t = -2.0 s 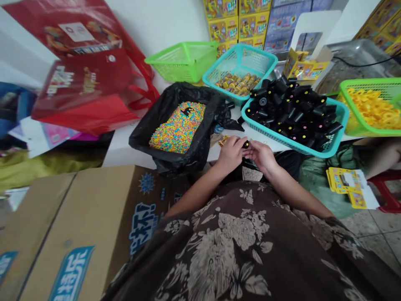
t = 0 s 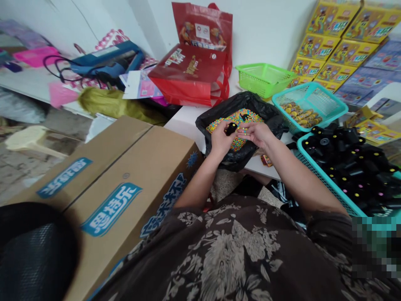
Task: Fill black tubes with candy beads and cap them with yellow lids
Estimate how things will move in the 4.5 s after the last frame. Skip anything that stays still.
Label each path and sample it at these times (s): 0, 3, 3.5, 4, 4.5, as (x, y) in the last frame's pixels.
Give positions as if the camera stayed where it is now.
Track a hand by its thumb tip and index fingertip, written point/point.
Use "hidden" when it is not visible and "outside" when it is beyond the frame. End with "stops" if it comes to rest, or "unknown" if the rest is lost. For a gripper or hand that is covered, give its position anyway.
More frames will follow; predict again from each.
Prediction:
black plastic tube: (231, 129) hidden (239, 126) (292, 167) (295, 187)
left hand: (235, 133)/(233, 126) (231, 134)/(231, 133) (244, 132)/(237, 128) (300, 178)/(293, 166) (306, 195)/(297, 189)
right hand: (245, 134)/(241, 126) outside/(390, 221) outside unknown

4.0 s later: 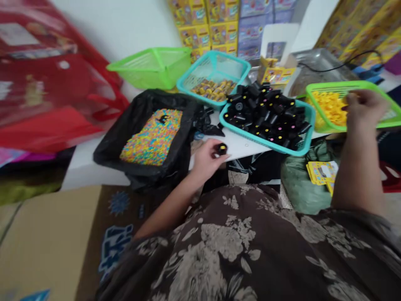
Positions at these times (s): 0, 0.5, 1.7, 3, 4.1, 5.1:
black plastic tube: (221, 150) (236, 163) (231, 164) hidden (235, 161) (235, 164)
yellow lid: hidden (241, 163) (235, 162) (238, 155) (239, 158) (236, 160)
left hand: (231, 156)/(221, 147) (247, 164)/(239, 163) (239, 166)/(232, 165) (243, 155)/(234, 160) (243, 161)/(236, 163) (236, 153)/(234, 162)

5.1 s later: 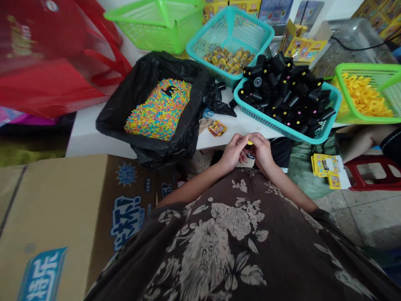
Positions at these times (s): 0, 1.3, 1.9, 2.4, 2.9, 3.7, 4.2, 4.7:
black plastic tube: (247, 146) (241, 138) (240, 122) stops
yellow lid: (249, 142) (245, 135) (242, 117) stops
black plastic tube: hidden hidden hidden hidden (179, 107) (175, 109) (172, 111) hidden
left hand: (249, 135)/(245, 144) (250, 141)/(243, 137) (242, 123)/(239, 116) (209, 113)/(205, 112) (167, 128)/(167, 126) (147, 120)/(148, 113) (159, 126)/(154, 113) (141, 127)/(126, 121)

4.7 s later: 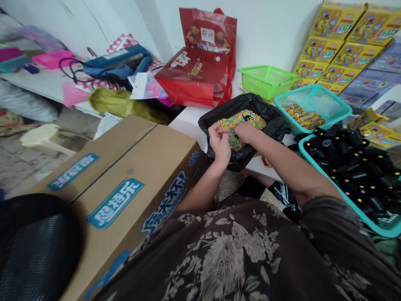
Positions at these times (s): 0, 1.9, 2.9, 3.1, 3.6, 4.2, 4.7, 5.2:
yellow lid: hidden hidden (295, 191) (296, 188) (292, 188) (294, 183) stops
left hand: (225, 134)/(220, 127) (301, 196)/(292, 184) (298, 200)/(298, 189) (299, 198)/(297, 189) (296, 195)/(293, 186) (299, 178)/(288, 183) (295, 173)/(286, 180) (299, 183)/(289, 186)
right hand: (240, 137)/(237, 135) outside (298, 200)/(301, 208) (299, 191)/(303, 191) (291, 184)/(293, 186) (295, 180)/(296, 182) (299, 186)/(293, 179) (292, 182)/(293, 181)

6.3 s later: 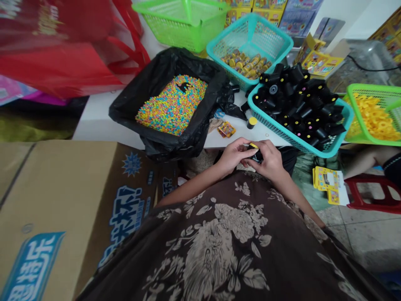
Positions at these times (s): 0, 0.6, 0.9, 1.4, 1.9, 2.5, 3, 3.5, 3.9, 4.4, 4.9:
black plastic tube: (257, 156) (256, 162) (252, 154) (248, 154) (250, 155) (249, 151) hidden hidden hidden hidden (255, 155)
yellow lid: (254, 145) (254, 152) (253, 149) (253, 151) (254, 151) (254, 148) (254, 154) (251, 151) (252, 153) (249, 147) (247, 156)
left hand: (258, 150)/(253, 147) (258, 159)/(251, 153) (259, 158)/(250, 149) (260, 159)/(254, 149) (260, 159)/(255, 150) (258, 156)/(252, 145) (255, 147)/(247, 155) (252, 146)/(247, 151) (254, 147)/(246, 152) (249, 140)/(249, 145) (249, 154)/(256, 146)
right hand: (245, 158)/(248, 143) (244, 164)/(246, 153) (251, 155)/(251, 149) (254, 154)/(253, 153) (256, 154)/(254, 155) (253, 147)/(254, 146) (252, 152)/(257, 148) (252, 146)/(253, 153) (251, 145)/(254, 153) (247, 147)/(254, 153) (245, 158)/(258, 157)

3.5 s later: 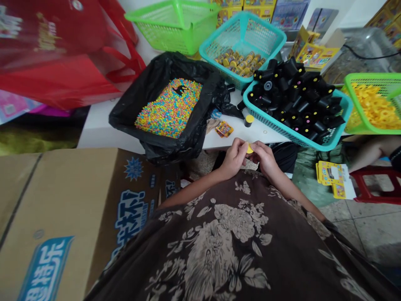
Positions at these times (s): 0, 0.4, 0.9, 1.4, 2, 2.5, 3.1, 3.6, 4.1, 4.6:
black plastic tube: hidden hidden hidden (253, 152) (252, 153) (253, 153) (254, 163) (249, 154) (246, 155) (250, 154)
yellow lid: (249, 149) (251, 150) (247, 145) (245, 154) (246, 155) (247, 156) (255, 158) (252, 152) stops
left hand: (249, 143)/(245, 148) (251, 144)/(245, 150) (246, 138)/(248, 143) (246, 151)/(254, 143) (247, 153)/(251, 147) (250, 152)/(248, 147) (257, 161)/(254, 156) (255, 157)/(249, 151) (251, 159)/(247, 153) (251, 147)/(246, 150)
right hand: (249, 143)/(252, 151) (248, 143)/(253, 150) (245, 145)/(253, 151) (243, 156)/(256, 154) (243, 158)/(255, 155) (244, 158)/(250, 152) (253, 155)/(255, 157) (246, 154)/(253, 152) (246, 156)/(248, 152) (248, 153)/(248, 150)

